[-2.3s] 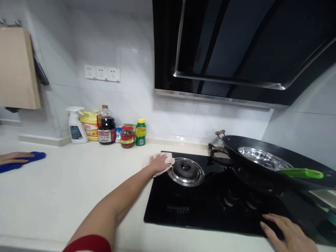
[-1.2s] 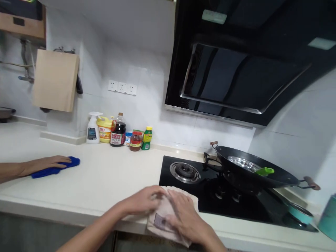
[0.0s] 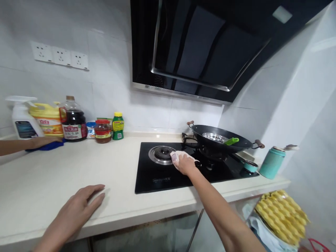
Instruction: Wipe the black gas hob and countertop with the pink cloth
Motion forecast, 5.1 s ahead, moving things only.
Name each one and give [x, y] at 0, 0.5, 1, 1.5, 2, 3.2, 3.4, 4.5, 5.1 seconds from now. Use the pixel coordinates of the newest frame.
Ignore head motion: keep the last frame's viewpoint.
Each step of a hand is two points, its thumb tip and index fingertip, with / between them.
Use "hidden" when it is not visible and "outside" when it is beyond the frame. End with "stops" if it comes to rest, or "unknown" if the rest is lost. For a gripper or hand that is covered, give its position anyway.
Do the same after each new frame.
pink cloth: [180, 158] [194, 180] [197, 159] [211, 183] [232, 185] [184, 180] [190, 181] [115, 206] [157, 206]
right hand: [174, 161]/[179, 157] [197, 181]/[196, 177] [199, 154]/[198, 148] [209, 176]/[208, 169] [227, 179]/[229, 173] [185, 167]/[184, 169] [197, 165]/[196, 158] [99, 214]/[103, 199] [159, 212]/[161, 200]

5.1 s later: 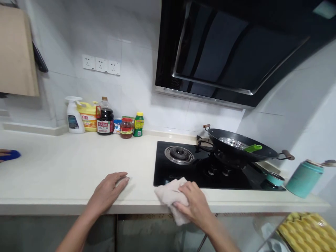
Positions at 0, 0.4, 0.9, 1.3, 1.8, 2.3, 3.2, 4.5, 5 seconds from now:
pink cloth: [173, 198] [237, 190] [212, 195] [153, 194] [161, 201] [190, 204] [90, 205] [118, 154] [148, 142]
left hand: [127, 179]/[126, 176] [129, 180]/[127, 176] [129, 180]/[128, 177] [136, 182]/[138, 177] [172, 229]/[170, 191] [204, 208]/[207, 202] [82, 219]/[97, 187] [130, 151]/[125, 146] [153, 142]/[152, 139]
right hand: [175, 204]/[177, 194] [239, 188]/[241, 184] [206, 194]/[209, 189] [142, 205]/[148, 191] [200, 179]/[197, 178] [202, 179]/[197, 180] [195, 186]/[193, 186] unknown

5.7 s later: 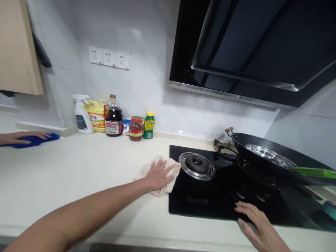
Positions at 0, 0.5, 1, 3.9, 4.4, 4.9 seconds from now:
pink cloth: [160, 175] [118, 204] [118, 176] [230, 170] [211, 156] [184, 147]
left hand: [174, 177]/[176, 164] [133, 203]/[134, 183] [132, 170]/[128, 160] [245, 177]/[239, 166] [218, 158]/[216, 153] [189, 150]/[188, 146]
right hand: [240, 224]/[236, 211] [220, 202]/[216, 197] [191, 183]/[189, 183] unknown

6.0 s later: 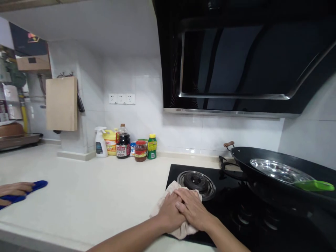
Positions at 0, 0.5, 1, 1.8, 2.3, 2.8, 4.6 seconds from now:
pink cloth: [176, 210] [197, 214] [224, 195] [175, 168] [162, 195] [189, 221] [144, 168]
left hand: [191, 213]/[193, 194] [144, 187]/[149, 185] [144, 186]/[149, 187] [139, 178]/[142, 180] [139, 181]/[142, 183] [142, 185]/[146, 188] [127, 166]/[132, 166]
right hand: [177, 203]/[175, 191] [194, 211]/[197, 209] [220, 192]/[217, 187] [167, 169]/[175, 166] [160, 204]/[160, 194] [181, 223]/[185, 214] [134, 173]/[137, 168]

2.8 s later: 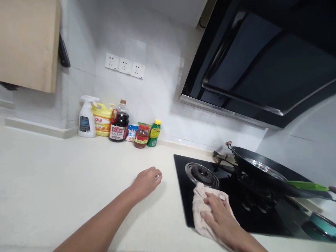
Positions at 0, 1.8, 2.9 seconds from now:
pink cloth: [210, 211] [148, 156] [166, 204]
left hand: [159, 176]/[161, 179] [143, 153]/[146, 154] [177, 197]/[170, 179]
right hand: [203, 213]/[202, 204] [137, 160]/[137, 156] [203, 211]/[198, 203]

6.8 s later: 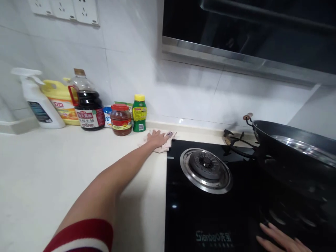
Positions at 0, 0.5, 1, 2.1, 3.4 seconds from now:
pink cloth: [161, 141] [165, 170] outside outside outside
left hand: [168, 136]/[165, 134] [184, 165]/[177, 154] outside/[194, 223] outside outside

